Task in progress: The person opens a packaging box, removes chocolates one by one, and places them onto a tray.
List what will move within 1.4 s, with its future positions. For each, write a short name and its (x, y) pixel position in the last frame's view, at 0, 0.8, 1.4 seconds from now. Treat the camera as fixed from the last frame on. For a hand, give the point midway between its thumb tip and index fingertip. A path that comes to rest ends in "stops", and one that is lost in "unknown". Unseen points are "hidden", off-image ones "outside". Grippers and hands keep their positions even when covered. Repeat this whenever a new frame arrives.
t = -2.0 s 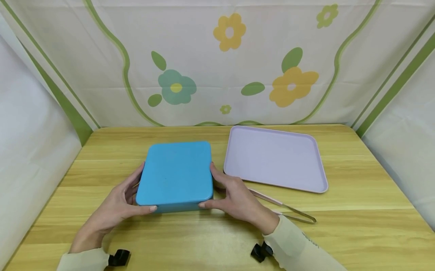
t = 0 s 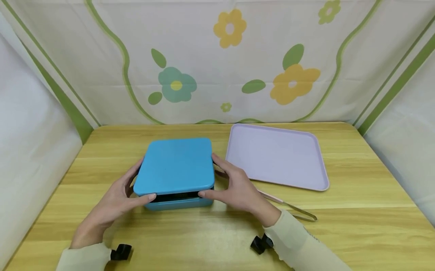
blue square tin lid: (177, 165) (176, 158) (174, 147)
left hand: (147, 175) (144, 165) (133, 146)
right hand: (205, 173) (204, 162) (202, 146)

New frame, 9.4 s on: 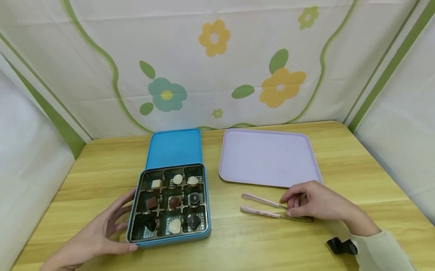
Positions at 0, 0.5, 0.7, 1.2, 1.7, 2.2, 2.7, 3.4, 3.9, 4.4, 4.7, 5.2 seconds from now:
pink-tipped metal tongs: (277, 210) (278, 211) (278, 211) (277, 208) (275, 200) (274, 201) (273, 200) (273, 200) (273, 200) (274, 200) (274, 200) (265, 188)
right hand: (285, 211) (284, 220) (284, 222) (283, 216) (280, 206) (280, 208) (280, 207) (279, 207) (279, 207) (280, 207) (280, 206) (272, 192)

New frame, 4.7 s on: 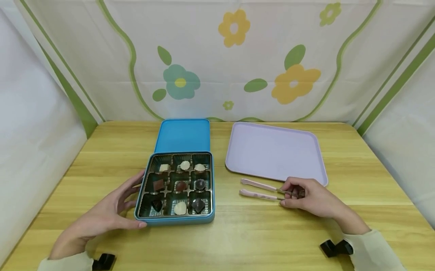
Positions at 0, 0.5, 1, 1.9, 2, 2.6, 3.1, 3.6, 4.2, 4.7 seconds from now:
pink-tipped metal tongs: (277, 194) (270, 181) (248, 166) (228, 160) (227, 159) (222, 159) stops
right hand: (282, 200) (276, 186) (254, 171) (227, 160) (227, 160) (219, 161) stops

